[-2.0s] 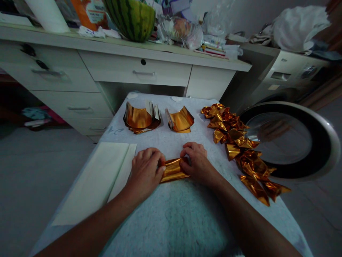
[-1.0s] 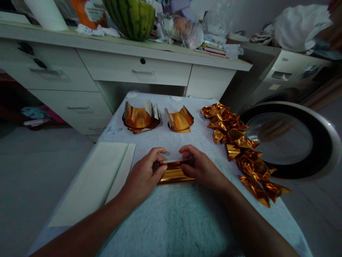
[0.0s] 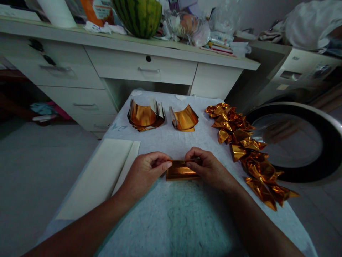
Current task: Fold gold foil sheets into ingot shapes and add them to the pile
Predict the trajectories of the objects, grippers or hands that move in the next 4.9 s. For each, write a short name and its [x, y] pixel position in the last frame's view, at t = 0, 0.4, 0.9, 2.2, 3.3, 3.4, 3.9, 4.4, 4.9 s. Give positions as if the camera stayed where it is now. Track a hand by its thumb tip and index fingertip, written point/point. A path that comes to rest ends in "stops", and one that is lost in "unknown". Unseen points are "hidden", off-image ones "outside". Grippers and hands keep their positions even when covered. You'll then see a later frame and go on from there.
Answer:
gold foil sheet with white backing: [181, 171] [181, 171] [181, 171] [178, 171] [174, 172] stops
left hand: [171, 163]/[171, 165] [171, 163]/[172, 165] [171, 164]/[172, 166] [163, 164]/[169, 162] [168, 177]/[172, 171] [167, 178]/[173, 170] [166, 183]/[174, 172] [167, 176]/[172, 169] [170, 175]/[175, 181]
right hand: [186, 165]/[188, 164] [186, 166]/[188, 164] [185, 165]/[187, 164] [188, 160]/[189, 160] [180, 170]/[183, 165] [180, 170]/[183, 165] [167, 177]/[181, 168] [182, 168]/[183, 165] [182, 171]/[179, 174]

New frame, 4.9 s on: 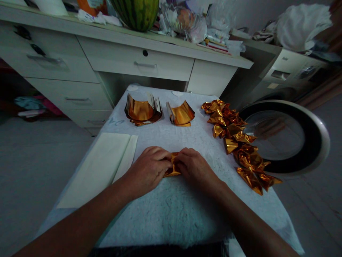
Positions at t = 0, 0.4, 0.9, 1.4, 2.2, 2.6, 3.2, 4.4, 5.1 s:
left hand: [168, 167]/[172, 172] [169, 176]/[171, 180] [158, 186]/[170, 178] [161, 187]/[166, 178] [156, 186]/[167, 179] [158, 184]/[167, 179] [172, 177]/[175, 167] [168, 167]/[165, 171] [165, 165]/[163, 171]
right hand: [179, 163]/[176, 167] [179, 165]/[175, 164] [175, 169]/[175, 164] [166, 172]/[174, 161] [187, 170]/[188, 144] [196, 168]/[194, 144] [177, 178]/[175, 165] [186, 165]/[186, 168] [185, 164]/[187, 167]

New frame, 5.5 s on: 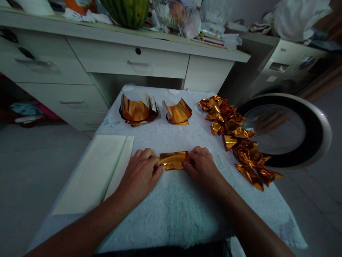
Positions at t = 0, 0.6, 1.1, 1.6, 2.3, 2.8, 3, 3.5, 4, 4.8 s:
left hand: [162, 166]/[159, 171] [160, 164]/[160, 171] [160, 166]/[159, 171] [161, 166]/[159, 170] [160, 167]/[165, 164] [164, 177]/[170, 177] [163, 177]/[175, 171] [160, 180]/[169, 176] [153, 185]/[165, 173] [155, 183]/[167, 173]
right hand: [184, 163]/[186, 166] [185, 164]/[186, 166] [184, 163]/[187, 166] [185, 164]/[188, 166] [185, 164]/[188, 165] [188, 161]/[190, 162] [186, 160]/[185, 163] [178, 163]/[179, 163] [167, 165]/[178, 160] [182, 164]/[184, 150]

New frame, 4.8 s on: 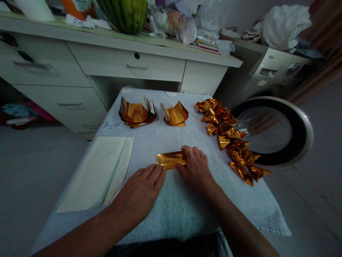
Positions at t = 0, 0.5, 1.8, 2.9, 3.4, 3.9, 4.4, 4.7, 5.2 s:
gold foil sheet with white backing: [172, 160] [172, 159] [173, 156] [172, 158] [172, 157] [172, 157] [172, 162] [164, 155] [165, 147]
left hand: [153, 181]/[165, 172] [150, 182]/[164, 172] [167, 153]/[169, 152] [161, 161]/[169, 162] [163, 163]/[170, 161] [164, 162]/[170, 160] [170, 160]/[174, 158] [172, 162]/[165, 163] [155, 145]/[157, 145]
right hand: [179, 163]/[181, 150] [195, 160]/[195, 148] [186, 157]/[190, 158] [181, 154]/[182, 146] [184, 154]/[183, 149] [183, 152]/[183, 143] [181, 157]/[175, 152] [182, 168]/[168, 154] [183, 147]/[184, 140]

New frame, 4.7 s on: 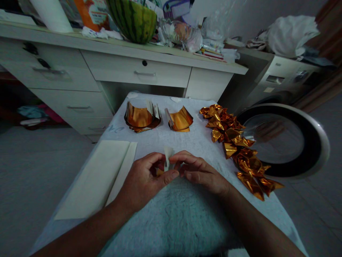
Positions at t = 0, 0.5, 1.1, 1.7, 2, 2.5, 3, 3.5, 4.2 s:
gold foil sheet with white backing: [168, 162] [169, 153] [172, 162] [172, 170] [175, 171] [177, 172] [176, 167] [174, 165] [174, 164]
left hand: [176, 170]/[168, 171] [159, 151]/[161, 151] [161, 156]/[158, 145] [163, 167]/[167, 167] [166, 174]/[179, 170] [179, 197]/[181, 170] [178, 183]/[180, 173] [172, 176]/[172, 181] [169, 170]/[178, 167]
right hand: [187, 177]/[172, 161] [188, 154]/[188, 147] [184, 156]/[190, 150] [183, 164]/[184, 157] [184, 164]/[184, 156] [194, 175]/[186, 168] [189, 178]/[182, 172] [189, 168]/[187, 168] [183, 164]/[185, 165]

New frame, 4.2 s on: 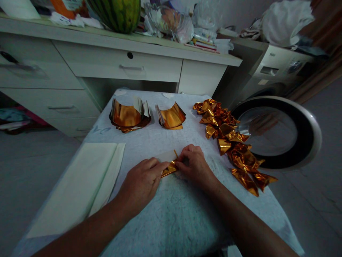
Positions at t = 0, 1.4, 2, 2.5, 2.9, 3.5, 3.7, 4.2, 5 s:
left hand: [161, 170]/[171, 166] [163, 172]/[168, 169] [161, 172]/[169, 167] [162, 171]/[171, 167] [163, 170]/[171, 167] [163, 171]/[170, 169] [163, 169]/[170, 168] [158, 168]/[162, 155] [150, 180]/[158, 176]
right hand: [177, 163]/[179, 164] [177, 163]/[174, 159] [178, 164]/[176, 155] [179, 164]/[176, 157] [179, 163]/[178, 158] [177, 162]/[173, 164] [175, 165]/[174, 169] [170, 166]/[173, 166] [158, 172]/[173, 163]

